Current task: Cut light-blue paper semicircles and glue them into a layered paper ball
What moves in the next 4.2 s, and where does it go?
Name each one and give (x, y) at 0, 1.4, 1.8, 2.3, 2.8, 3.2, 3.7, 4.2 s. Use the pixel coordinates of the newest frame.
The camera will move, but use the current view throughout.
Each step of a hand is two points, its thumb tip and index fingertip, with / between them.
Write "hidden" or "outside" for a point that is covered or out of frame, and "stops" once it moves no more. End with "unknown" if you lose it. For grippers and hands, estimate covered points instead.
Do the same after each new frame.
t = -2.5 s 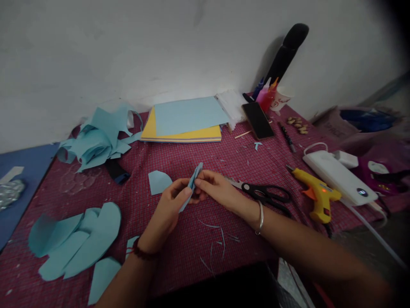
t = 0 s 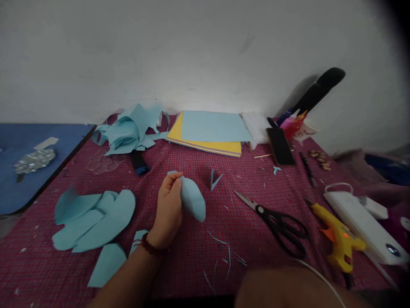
light-blue folded paper semicircle: (192, 197) (205, 196) (209, 190) (205, 178) (204, 181) (213, 184) (190, 176) (196, 185)
light-blue folded paper semicircle: (215, 180) (215, 180) (215, 180) hidden hidden hidden (233, 183) (228, 182)
left hand: (182, 178)/(182, 176) (209, 190)/(211, 181) (204, 192)/(203, 181) (185, 173)/(189, 170) (190, 181)/(188, 174) (194, 185)/(198, 182) (189, 181)/(183, 178) (192, 182)/(187, 180)
right hand: outside (201, 211)/(217, 216) (229, 183)/(237, 191) (227, 180)/(231, 184) (228, 182)/(233, 186) (228, 183)/(232, 188) (240, 179)/(241, 171) (232, 181)/(239, 188)

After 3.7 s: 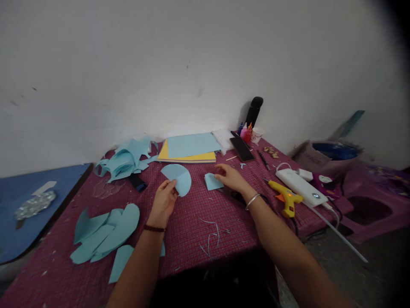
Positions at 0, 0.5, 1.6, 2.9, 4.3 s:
light-blue folded paper semicircle: (179, 178) (184, 185) (200, 197) (189, 190) (190, 189)
light-blue folded paper semicircle: (213, 181) (209, 181) (207, 182) (196, 184) (199, 187)
left hand: (178, 180)/(174, 182) (181, 181)/(177, 184) (198, 190)/(194, 194) (191, 184)/(191, 188) (188, 183)/(188, 190)
right hand: (215, 176)/(216, 170) (210, 177)/(216, 182) (204, 178)/(210, 183) (198, 189)/(198, 190) (202, 180)/(201, 188)

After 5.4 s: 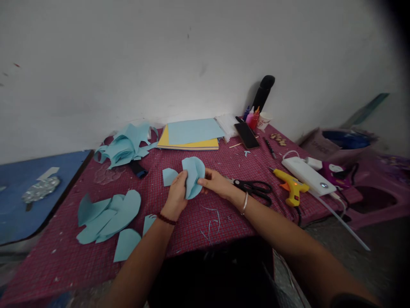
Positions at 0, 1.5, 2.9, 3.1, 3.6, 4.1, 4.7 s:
light-blue folded paper semicircle: (191, 178) (196, 179) (199, 179) (197, 181) (216, 168) (214, 166) (211, 167)
light-blue folded paper semicircle: (200, 175) (203, 186) (204, 176) (202, 177) (207, 179) (212, 181) (210, 182)
left hand: (188, 171)/(189, 175) (189, 173)/(185, 161) (188, 177)/(191, 173) (186, 179)/(192, 173) (192, 178)/(192, 181) (208, 188)/(204, 180) (200, 185)/(201, 175)
right hand: (195, 183)/(196, 179) (199, 178)/(201, 183) (205, 176)/(204, 181) (203, 178)/(204, 182) (215, 162)/(218, 168) (210, 162)/(212, 166) (209, 161)/(208, 163)

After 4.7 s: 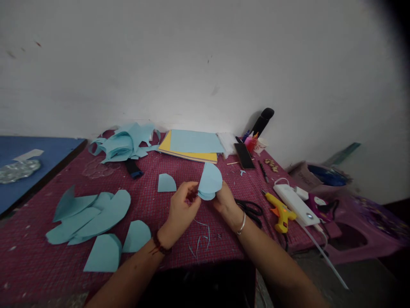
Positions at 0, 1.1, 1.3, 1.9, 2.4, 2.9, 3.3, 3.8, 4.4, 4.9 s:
light-blue folded paper semicircle: (210, 180) (209, 181) (210, 182) (211, 183) (201, 180) (189, 190) (186, 193) (187, 195) (186, 201) (186, 199)
light-blue folded paper semicircle: (207, 195) hidden hidden hidden (207, 178) (204, 184) (201, 187) (199, 194) (200, 196) (200, 192)
left hand: (197, 196)/(200, 186) (195, 196)/(202, 190) (196, 197)/(205, 194) (197, 200)/(208, 199) (198, 191)/(196, 183) (190, 186)/(189, 186) (185, 184)/(185, 179) (187, 192)/(190, 188) (184, 184)/(186, 188) (179, 180)/(180, 183)
right hand: (209, 174)/(207, 175) (206, 178)/(209, 181) (206, 177)/(207, 180) (207, 176)/(207, 182) (204, 185)/(204, 190) (204, 183)/(207, 192) (203, 185)/(208, 193) (198, 191)/(203, 199) (198, 191)/(201, 198) (194, 197)/(194, 192)

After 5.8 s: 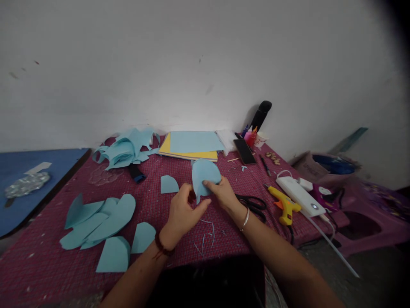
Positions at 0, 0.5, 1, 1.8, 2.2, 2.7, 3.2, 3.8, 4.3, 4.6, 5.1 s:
light-blue folded paper semicircle: (202, 178) (204, 177) (199, 179) (194, 188) (193, 189) (194, 189) (190, 190) (184, 181) (186, 193) (180, 184) (193, 188)
light-blue folded paper semicircle: (211, 175) hidden hidden (210, 191) (207, 192) (206, 192) (203, 192) (202, 186) (201, 193) stops
left hand: (205, 199)/(196, 197) (192, 189)/(192, 190) (188, 184)/(185, 187) (187, 187)/(182, 190) (184, 185)/(182, 189) (190, 182)/(191, 186) (192, 191)/(192, 188) (194, 188)/(192, 187) (189, 185)/(186, 196) (177, 183)/(175, 176) (189, 191)/(192, 192)
right hand: (203, 182)/(205, 180) (209, 182)/(205, 173) (204, 181)/(203, 176) (210, 173)/(206, 172) (208, 184)/(205, 174) (206, 185)/(205, 173) (206, 185)/(204, 173) (207, 179)/(205, 169) (205, 187)/(202, 171) (191, 201)/(192, 178) (199, 183)/(195, 177)

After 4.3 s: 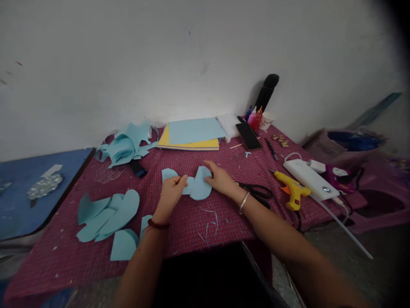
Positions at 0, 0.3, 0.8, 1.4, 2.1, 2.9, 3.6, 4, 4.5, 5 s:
light-blue folded paper semicircle: (187, 185) (181, 177) (194, 179) (201, 185) (199, 188) (199, 188) (199, 188) (199, 188) (196, 170) (172, 174)
yellow hot glue gun: (293, 187) (293, 187) (293, 187) (293, 187) (293, 187) (293, 187) (293, 187) (292, 187) (376, 209) (256, 183)
left hand: (188, 177)/(187, 188) (176, 176)/(174, 169) (188, 183)/(193, 184) (207, 204)/(202, 201) (171, 179)/(178, 173) (188, 195)/(195, 186) (196, 190)/(205, 186) (200, 189)/(204, 184) (190, 174)/(192, 168) (193, 205)/(191, 194)
right hand: (206, 177)/(202, 161) (192, 192)/(192, 170) (199, 175)/(195, 169) (202, 174)/(195, 157) (192, 195)/(189, 176) (210, 168)/(205, 160) (300, 187)/(302, 195) (290, 194)/(298, 202) (353, 214)/(330, 199) (244, 188)/(241, 187)

